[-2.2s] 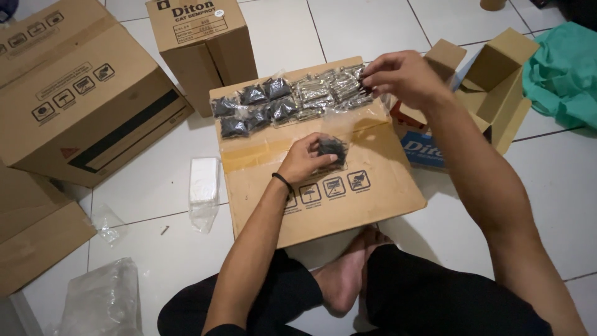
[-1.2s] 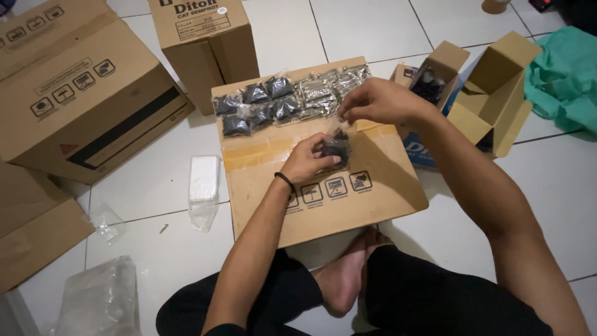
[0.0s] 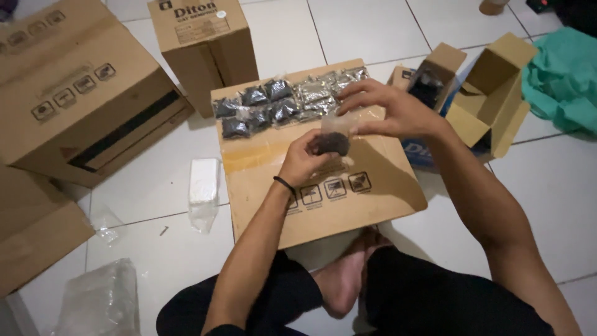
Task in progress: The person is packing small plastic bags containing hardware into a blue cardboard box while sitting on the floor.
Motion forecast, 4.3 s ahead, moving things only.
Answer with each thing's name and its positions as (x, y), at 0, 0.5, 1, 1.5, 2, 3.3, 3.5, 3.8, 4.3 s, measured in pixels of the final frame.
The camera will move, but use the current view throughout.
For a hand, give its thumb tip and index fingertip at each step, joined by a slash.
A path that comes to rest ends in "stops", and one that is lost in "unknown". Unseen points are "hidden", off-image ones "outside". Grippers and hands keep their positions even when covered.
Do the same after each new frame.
small clear bag of black hardware: (332, 142) (327, 143) (326, 144) (326, 144) (328, 143) (332, 140) (313, 129) (258, 93) (258, 93)
left hand: (338, 154)/(333, 132) (337, 152)/(332, 133) (325, 137)/(322, 130) (320, 132)/(317, 129) (320, 132)/(308, 126) (329, 155)/(322, 133) (319, 142)/(306, 123) (267, 103)/(244, 89) (259, 114)/(257, 97)
right hand: (350, 130)/(339, 112) (337, 137)/(334, 112) (329, 142)/(329, 130) (337, 132)/(338, 125) (342, 132)/(339, 126) (335, 151)/(336, 132) (338, 140)/(339, 122) stops

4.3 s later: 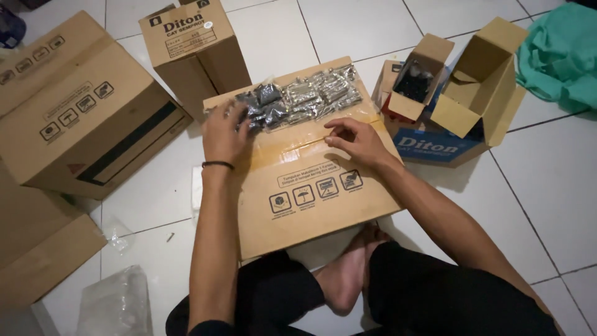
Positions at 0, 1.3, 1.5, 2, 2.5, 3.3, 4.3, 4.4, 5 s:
small clear plastic bag: hidden hidden hidden hidden hidden (160, 269) (321, 138) (324, 138) (326, 145)
left hand: (249, 121)/(246, 105) (190, 174)/(187, 168) (219, 240)/(196, 229) (221, 242)/(204, 233) outside/(169, 334) (138, 258)/(146, 268) (306, 135)/(302, 143) (308, 136)/(302, 144) (319, 141)/(312, 150)
right hand: (326, 140)/(325, 125) (320, 145)/(322, 139) (322, 144)/(323, 139) (323, 142)/(324, 139) (323, 143)/(324, 143) (323, 143)/(324, 139) (337, 125)/(337, 121) (343, 124)/(351, 125) (328, 142)/(331, 138)

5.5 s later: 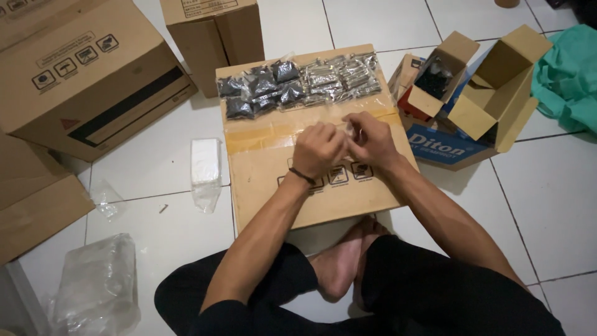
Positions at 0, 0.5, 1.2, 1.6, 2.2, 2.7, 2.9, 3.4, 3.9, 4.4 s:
small clear plastic bag: (347, 134) (357, 140) (341, 140) (344, 136) (341, 136) (332, 132) stops
left hand: (346, 136)/(338, 139) (346, 154)/(356, 122) (334, 135)/(336, 124) (339, 133)/(345, 125) (329, 127)/(335, 119) (342, 137)/(334, 117) (340, 136)/(333, 119) (339, 137)/(333, 118) (338, 136)/(331, 118) (341, 139)/(336, 119)
right hand: (341, 134)/(342, 119) (344, 134)/(344, 132) (338, 144)/(331, 140) (329, 139)/(330, 133) (340, 144)/(339, 131) (508, 97)/(510, 91) (479, 104)/(467, 103) (457, 101)/(463, 89) (474, 98)/(468, 92) (368, 115)/(390, 97)

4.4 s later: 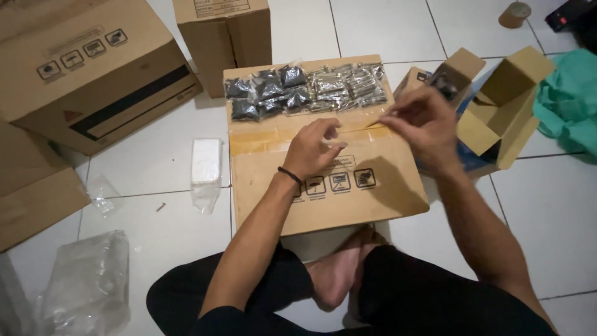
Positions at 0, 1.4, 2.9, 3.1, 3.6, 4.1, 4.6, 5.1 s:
small clear plastic bag: (336, 139) (340, 143) (332, 136) (330, 134) (328, 128) stops
metal screw: (375, 122) (353, 131) (328, 128) (324, 126) stops
left hand: (345, 145)/(341, 126) (352, 158)/(352, 139) (338, 137)/(335, 132) (334, 132)/(332, 128) (330, 129)/(331, 124) (328, 129)/(332, 129) (330, 131)/(333, 127) (333, 132)/(333, 123)
right hand: (374, 123)/(397, 107) (358, 132)/(359, 124) (376, 121)/(378, 115) (375, 122)/(378, 116) (465, 76)/(464, 76) (462, 118)/(468, 119) (464, 112)/(466, 112) (416, 103)/(424, 93)

